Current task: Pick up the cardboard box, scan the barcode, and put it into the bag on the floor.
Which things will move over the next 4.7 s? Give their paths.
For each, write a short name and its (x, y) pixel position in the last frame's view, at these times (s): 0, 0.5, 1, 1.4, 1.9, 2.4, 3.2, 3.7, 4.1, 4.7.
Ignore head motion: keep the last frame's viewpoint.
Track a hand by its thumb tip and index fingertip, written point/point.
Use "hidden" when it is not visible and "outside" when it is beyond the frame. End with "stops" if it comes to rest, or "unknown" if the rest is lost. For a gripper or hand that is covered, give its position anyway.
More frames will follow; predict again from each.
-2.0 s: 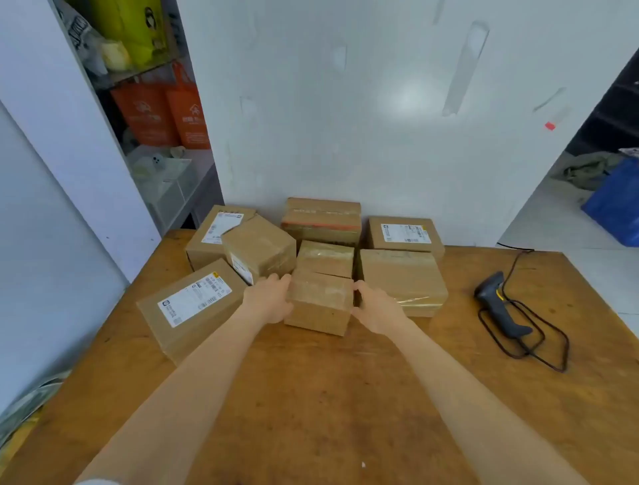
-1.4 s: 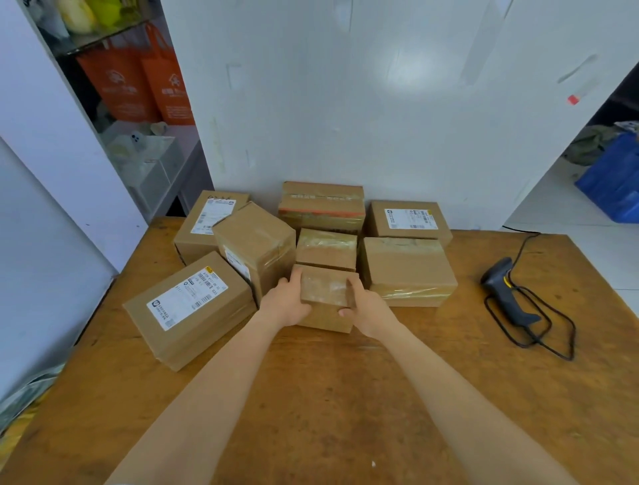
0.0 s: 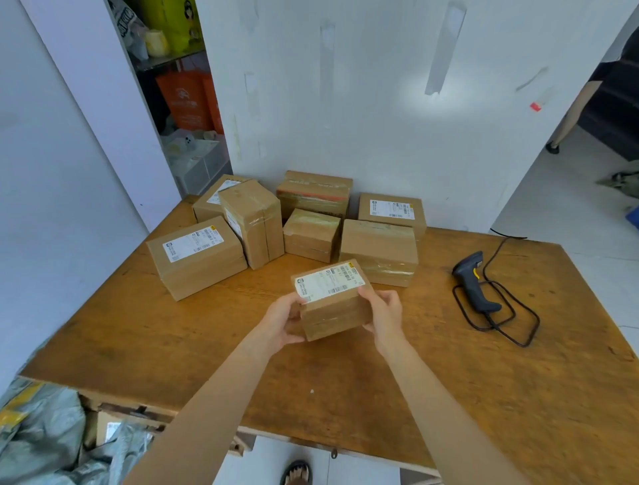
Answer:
small cardboard box with label: (333, 299) (339, 297) (364, 304) (402, 316) (411, 323) (390, 298) (331, 294) (332, 298) (327, 297) (315, 304)
black corded barcode scanner: (473, 282) (473, 282) (473, 282) (473, 278) (465, 277) (470, 251) (348, 293) (340, 295) (396, 311) (419, 344)
left hand: (306, 300)/(302, 296) (311, 286)/(320, 284) (353, 290)/(344, 281) (408, 296)/(392, 289) (427, 301)/(405, 295) (400, 283)/(381, 275) (320, 292)/(308, 276) (318, 295)/(307, 278) (309, 296)/(298, 282) (303, 306)/(290, 293)
right hand: (358, 289)/(368, 294) (348, 252)/(349, 247) (446, 279)/(445, 282) (470, 286)/(478, 282) (458, 284)/(474, 273) (468, 237)/(462, 259) (338, 293)/(339, 306) (330, 296)/(332, 310) (377, 321)/(393, 312) (398, 350)/(431, 337)

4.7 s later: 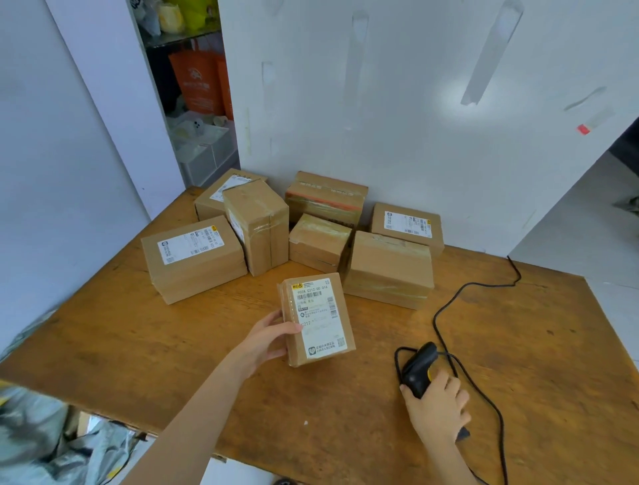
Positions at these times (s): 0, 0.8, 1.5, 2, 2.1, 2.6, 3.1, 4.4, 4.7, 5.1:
small cardboard box with label: (316, 319) (264, 311) (9, 374) (24, 423) stops
long cardboard box with label: (195, 258) (195, 258) (195, 258) (195, 258) (195, 258) (195, 258) (199, 257) (270, 331) (313, 344) (352, 334)
left hand: (305, 332)/(291, 310) (234, 330)/(224, 323) outside outside outside outside/(3, 281) (162, 242)/(148, 233) (237, 330)/(236, 325) (282, 362)/(282, 326) (338, 364)/(322, 324)
right hand: (404, 385)/(441, 374) (282, 339)/(291, 320) outside outside outside (39, 274)/(54, 262) (211, 252)/(219, 242) (275, 327)/(299, 308) (323, 349)/(344, 328) (414, 388)/(440, 376)

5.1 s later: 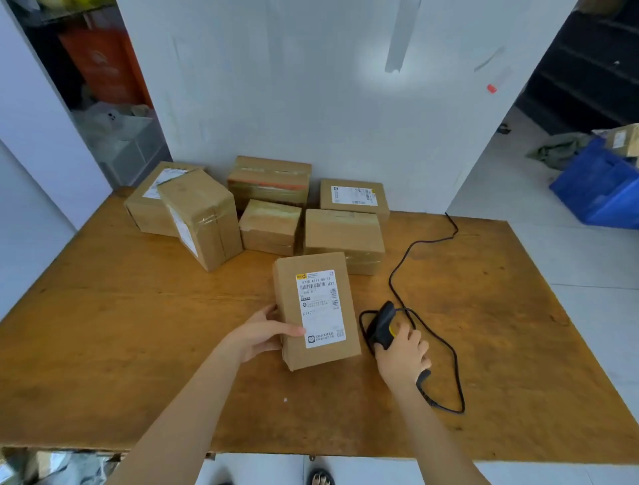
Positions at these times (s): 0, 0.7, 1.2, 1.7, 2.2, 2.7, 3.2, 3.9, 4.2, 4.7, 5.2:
long cardboard box with label: (316, 309) (311, 295) (310, 294) (290, 294) (229, 312) (23, 364) outside outside (21, 386) stops
black corded barcode scanner: (389, 338) (365, 323) (367, 325) (375, 325) (367, 338) stops
left hand: (306, 338)/(286, 305) (329, 327)/(293, 298) (328, 326)/(294, 299) (302, 332)/(259, 301) (223, 360)/(180, 330) outside outside outside outside outside (80, 324)/(98, 318)
right hand: (380, 344)/(400, 329) (358, 326)/(351, 322) (359, 325)/(353, 324) (361, 337)/(379, 324) (268, 332)/(273, 294) outside outside outside outside outside (120, 327)/(137, 305)

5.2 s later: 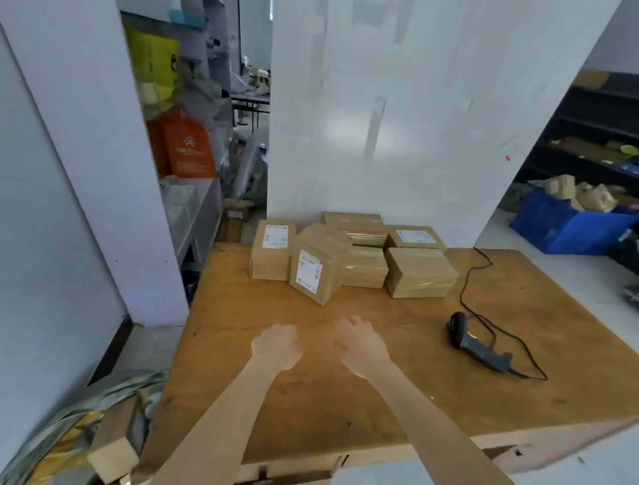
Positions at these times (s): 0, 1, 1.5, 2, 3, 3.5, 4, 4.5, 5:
taped cardboard box marked 5-1: (420, 272) (424, 267) (430, 267) (426, 268) (424, 330) (411, 325) (401, 318) (396, 312) (395, 313)
black corded barcode scanner: (474, 344) (474, 344) (474, 344) (474, 344) (474, 344) (469, 338) (476, 317) (468, 324) (466, 323)
left hand: (296, 341)/(295, 338) (415, 279)/(408, 261) (429, 273)/(405, 255) (406, 252)/(386, 270) (428, 356)/(395, 341) (426, 353)/(390, 337) (421, 344)/(375, 327) (414, 340)/(378, 318) (414, 341)/(376, 317)
right hand: (335, 338)/(335, 322) (461, 281)/(457, 266) (452, 265)/(452, 252) (448, 240)/(447, 228) (415, 311)/(398, 281) (465, 344)/(470, 330) (466, 319)/(465, 312) (463, 325)/(446, 305) (461, 323)/(441, 307)

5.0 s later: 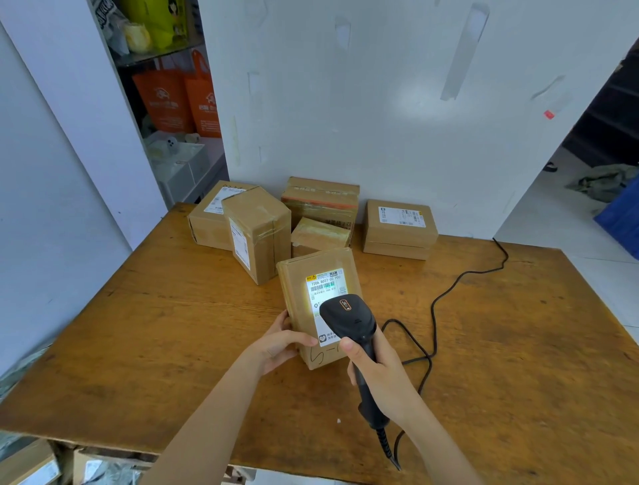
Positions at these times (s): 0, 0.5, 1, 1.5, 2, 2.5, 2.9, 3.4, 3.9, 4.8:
taped cardboard box marked 5-1: (321, 307) (321, 305) (312, 308) (312, 305) (291, 310) (127, 378) outside outside (33, 386) (33, 386)
black corded barcode scanner: (357, 342) (383, 330) (401, 354) stops
left hand: (319, 348)/(301, 308) (317, 346)/(298, 307) (302, 345)/(273, 305) (318, 336)/(282, 304) (293, 314)/(267, 320) (34, 451)/(41, 447) outside outside outside (161, 303)/(174, 292)
right hand: (340, 343)/(343, 312) (358, 333)/(373, 326) (381, 363)/(406, 349) (352, 313)/(358, 290) (333, 318)/(338, 291) (106, 415)/(120, 369) outside outside outside (193, 343)/(214, 338)

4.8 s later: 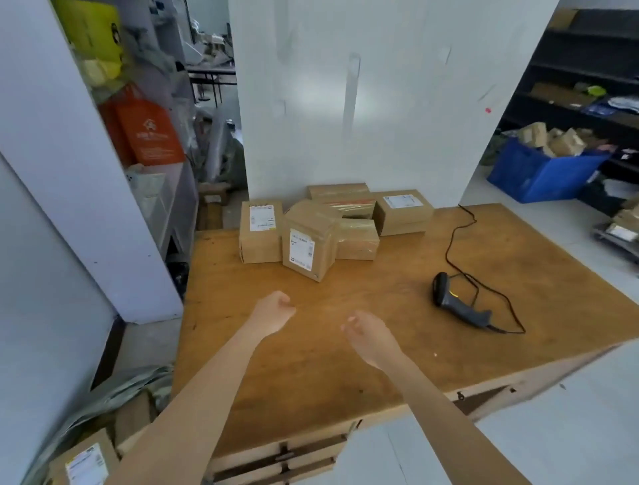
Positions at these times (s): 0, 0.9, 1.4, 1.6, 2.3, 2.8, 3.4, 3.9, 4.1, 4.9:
taped cardboard box marked 1-2: (310, 240) (311, 244) (358, 271) (375, 281) (376, 284) (374, 278) (388, 275) (383, 276) (377, 280) (346, 316)
black corded barcode scanner: (456, 302) (456, 302) (456, 302) (456, 302) (454, 297) (466, 265) (500, 245) (481, 251) (464, 271) (483, 281)
left hand: (293, 306)/(288, 298) (303, 233)/(290, 222) (356, 240)/(352, 249) (387, 257)/(370, 256) (389, 271)/(365, 276) (392, 264)/(363, 269) (407, 260)/(377, 262) (404, 261)/(372, 265) (397, 266)/(364, 273) (357, 312)/(333, 328)
right hand: (342, 325)/(347, 320) (334, 233)/(348, 214) (389, 222)/(381, 223) (407, 236)/(396, 239) (453, 315)/(450, 294) (459, 278)/(455, 262) (486, 250)/(473, 261) (461, 265)/(463, 258) (448, 282)/(453, 274) (402, 302)/(389, 287)

